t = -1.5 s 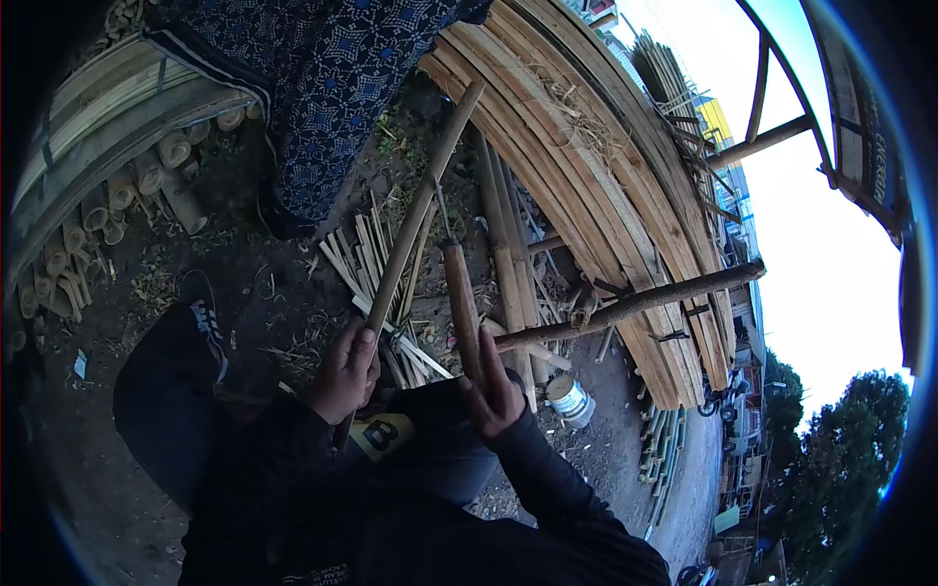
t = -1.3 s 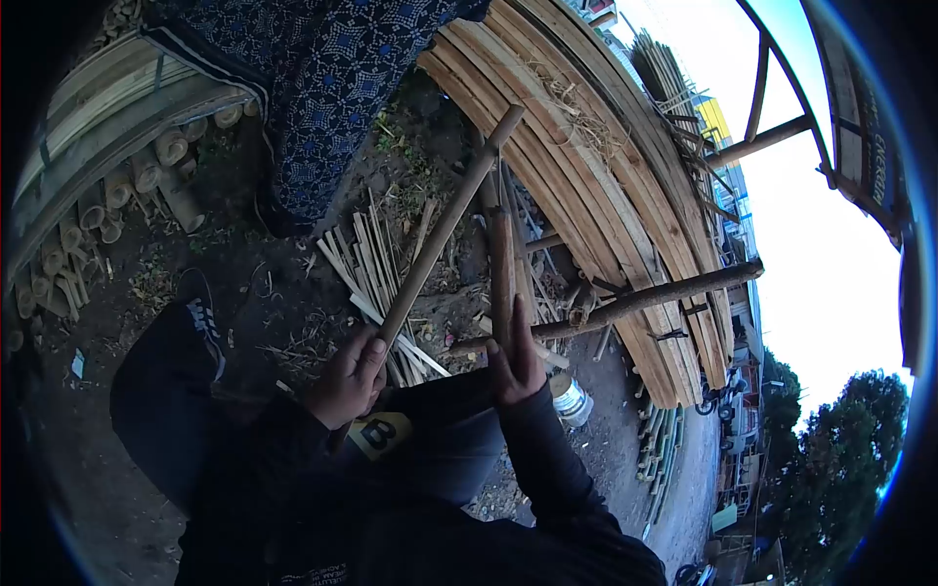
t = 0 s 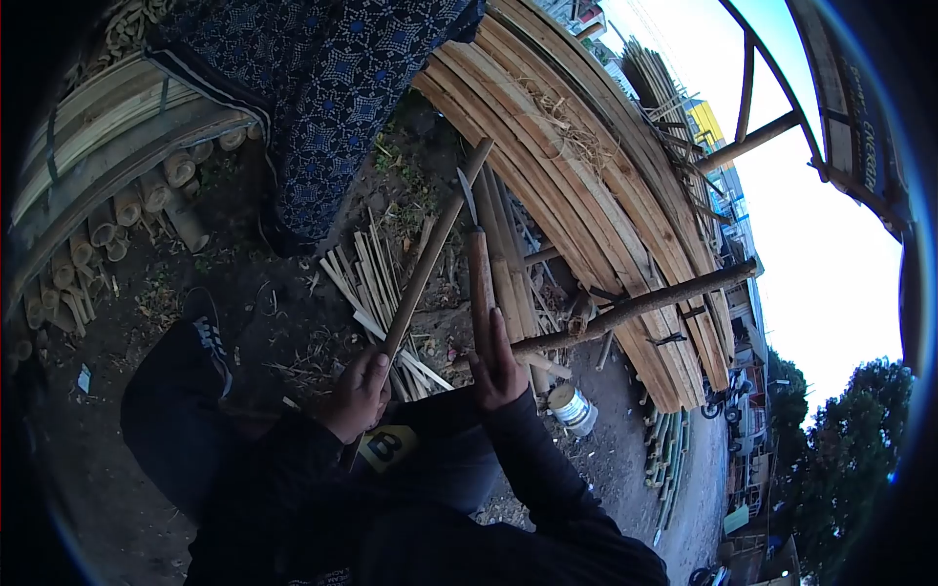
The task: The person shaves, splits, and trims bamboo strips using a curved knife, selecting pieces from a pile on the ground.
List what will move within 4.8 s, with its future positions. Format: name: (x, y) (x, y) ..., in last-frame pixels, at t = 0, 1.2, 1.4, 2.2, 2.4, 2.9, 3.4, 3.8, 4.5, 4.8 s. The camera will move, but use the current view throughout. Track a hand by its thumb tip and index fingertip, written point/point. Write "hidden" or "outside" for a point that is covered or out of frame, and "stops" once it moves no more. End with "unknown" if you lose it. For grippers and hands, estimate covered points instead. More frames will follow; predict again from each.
curved knife with wooden handle: (479, 264) (430, 319) (456, 295) (478, 242) (473, 245) (488, 232) (470, 263) (452, 274) (453, 271) (452, 255)
long bamboo strip: (421, 274) (394, 258) (407, 265) (401, 252) (397, 263) (406, 268) (369, 234) (369, 238) (402, 253) (387, 250)
left hand: (384, 353)/(386, 374) (359, 332)/(363, 352) (370, 342)/(371, 366) (366, 338)/(368, 371) (362, 340)/(365, 371) (369, 349)/(369, 383) (333, 318)/(354, 348) (330, 320)/(351, 355) (357, 339)/(361, 380) (351, 335)/(359, 375)
right hand: (473, 364)/(498, 316) (439, 409)/(456, 363) (456, 385)/(477, 339) (479, 343)/(502, 286) (473, 341)/(498, 285) (487, 319)/(517, 263) (462, 367)/(489, 321) (453, 380)/(483, 327) (457, 376)/(480, 324) (464, 357)/(486, 301)

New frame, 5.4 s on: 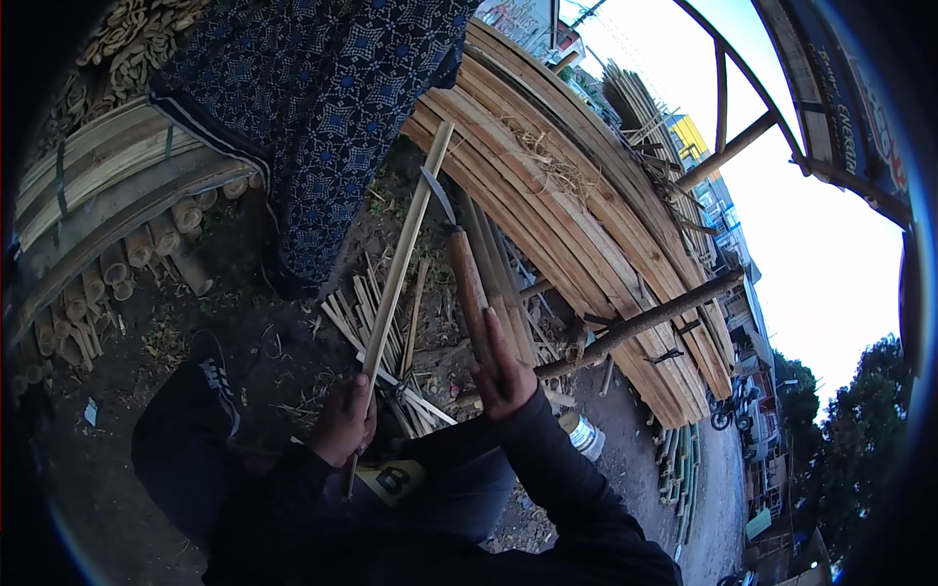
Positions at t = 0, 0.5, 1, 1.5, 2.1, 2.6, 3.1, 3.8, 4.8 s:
curved knife with wooden handle: (465, 264) (472, 243) (496, 241) (404, 408) (391, 403) (434, 356) (554, 277) (450, 347) (455, 295)
long bamboo strip: (393, 286) (388, 302) (439, 291) (459, 203) (560, 189) (550, 197) (393, 306) (389, 302) (380, 308)
left hand: (360, 375)/(367, 414) (356, 372)/(362, 412) (364, 372)/(363, 405) (405, 276)/(414, 311) (532, 236)/(529, 238) (513, 300)/(503, 309) (379, 412)/(387, 421) (355, 407)/(364, 436) (356, 409)/(368, 444)
right hand: (478, 361)/(497, 305) (479, 336)/(499, 280) (488, 285)/(515, 249) (401, 420)/(410, 399) (392, 430)/(398, 406) (430, 402)/(433, 385) (512, 386)/(530, 353) (478, 432)/(486, 383) (492, 389)/(493, 331)

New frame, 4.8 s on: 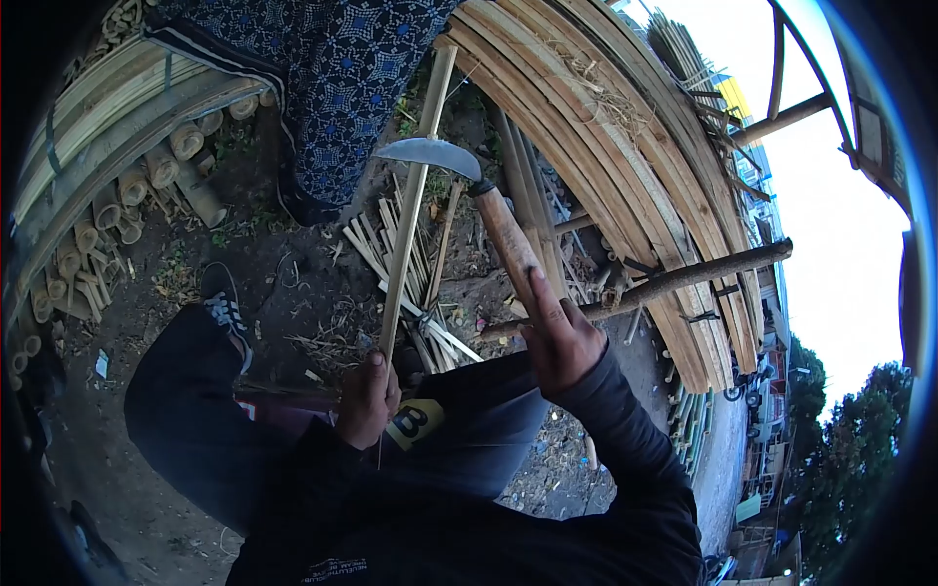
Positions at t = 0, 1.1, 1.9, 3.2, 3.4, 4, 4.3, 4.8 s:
curved knife with wooden handle: (498, 220) (518, 162) (628, 48) (457, 311) (454, 317) (432, 325) (446, 315) (465, 287)
long bamboo strip: (406, 231) (413, 236) (427, 229) (398, 245) (399, 248) (380, 230) (380, 231) (393, 228)
left hand: (372, 352)/(384, 392) (378, 357)/(387, 389) (377, 354)/(382, 367) (386, 343)/(386, 347) (382, 348)/(386, 362) (355, 340)/(370, 366) (358, 342)/(368, 370) (365, 347)/(373, 376)
right hand: (533, 337)/(542, 268) (542, 295)/(548, 218) (529, 126)/(563, 130) (462, 382)/(478, 353) (464, 389)/(481, 359) (469, 397)/(471, 331) (485, 385)/(489, 318) (507, 374)/(510, 302)

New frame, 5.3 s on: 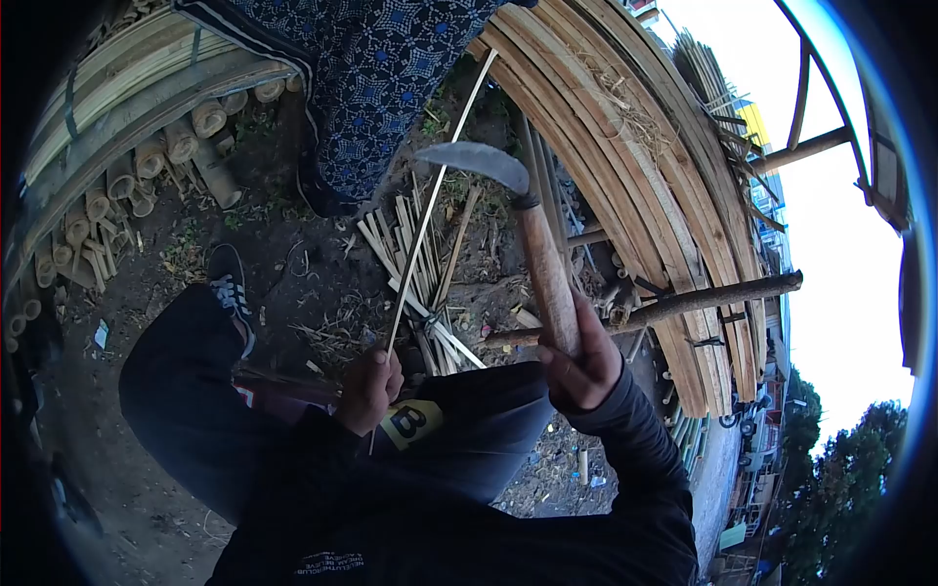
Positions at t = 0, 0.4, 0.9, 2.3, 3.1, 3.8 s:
curved knife with wooden handle: (536, 234) (529, 243) (566, 184) (558, 291) (548, 252) (435, 264)
long bamboo strip: (421, 234) (417, 232) (428, 242) (450, 266) (416, 260) (608, 152)
left hand: (377, 352)/(386, 379) (378, 350)/(385, 379) (387, 357)/(388, 381) (417, 358)/(426, 399) (399, 344)/(416, 390) (592, 186)/(584, 189)
right hand: (540, 364)/(558, 296) (552, 365)/(564, 294) (561, 329)/(582, 257) (574, 374)/(590, 313) (575, 332)/(573, 266) (433, 307)/(431, 274)

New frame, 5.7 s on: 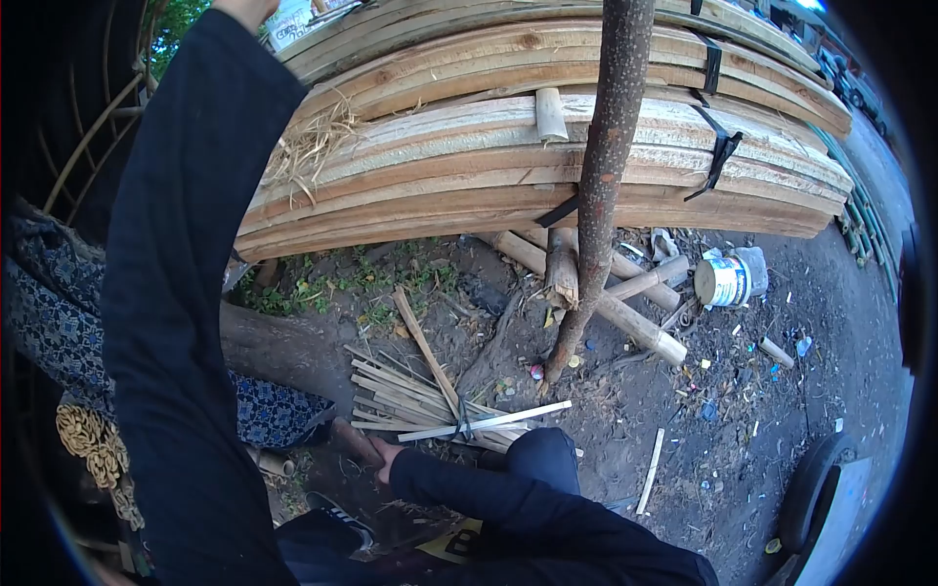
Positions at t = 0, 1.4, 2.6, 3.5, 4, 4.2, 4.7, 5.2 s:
curved knife with wooden handle: hidden (384, 389) (394, 343) (389, 342) stops

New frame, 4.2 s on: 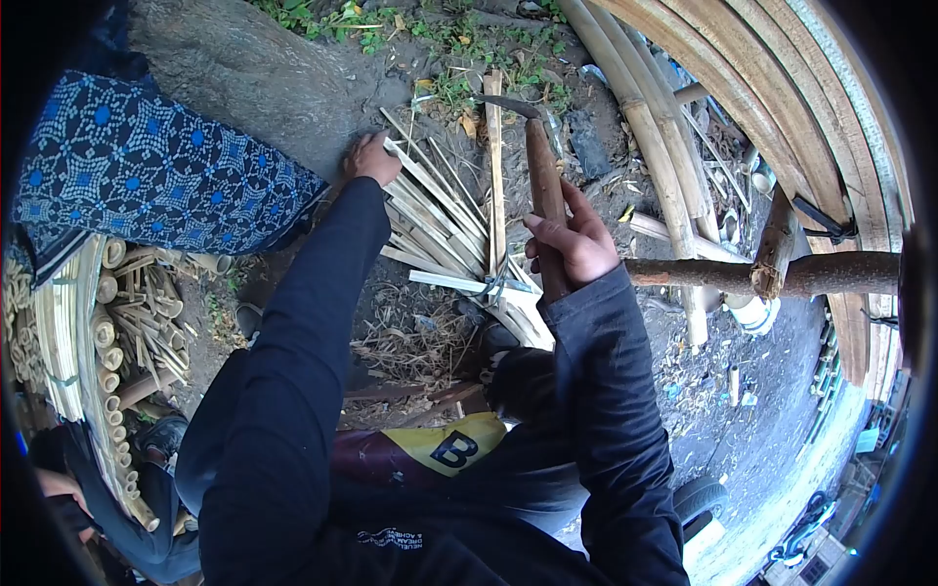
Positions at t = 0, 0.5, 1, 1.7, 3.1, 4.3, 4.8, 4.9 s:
curved knife with wooden handle: (542, 161) (540, 159) (541, 156) (568, 169) (363, 415) (390, 416) (400, 406) (395, 415)
bamboo strip: hidden hidden hidden (296, 64) (274, 458) (325, 433) stops
left hand: (393, 152)/(382, 132) (400, 165)/(402, 146) (410, 134)/(389, 133) outside (268, 479)/(276, 453) (347, 478)/(362, 471) (328, 469)/(359, 467) (329, 468)/(359, 466)
right hand: (532, 221)/(547, 183) (530, 223)/(548, 183) (532, 222)/(550, 181) (550, 237)/(571, 187) (431, 483)/(439, 434) (418, 480)/(426, 445) (427, 471)/(438, 442) (422, 478)/(432, 451)

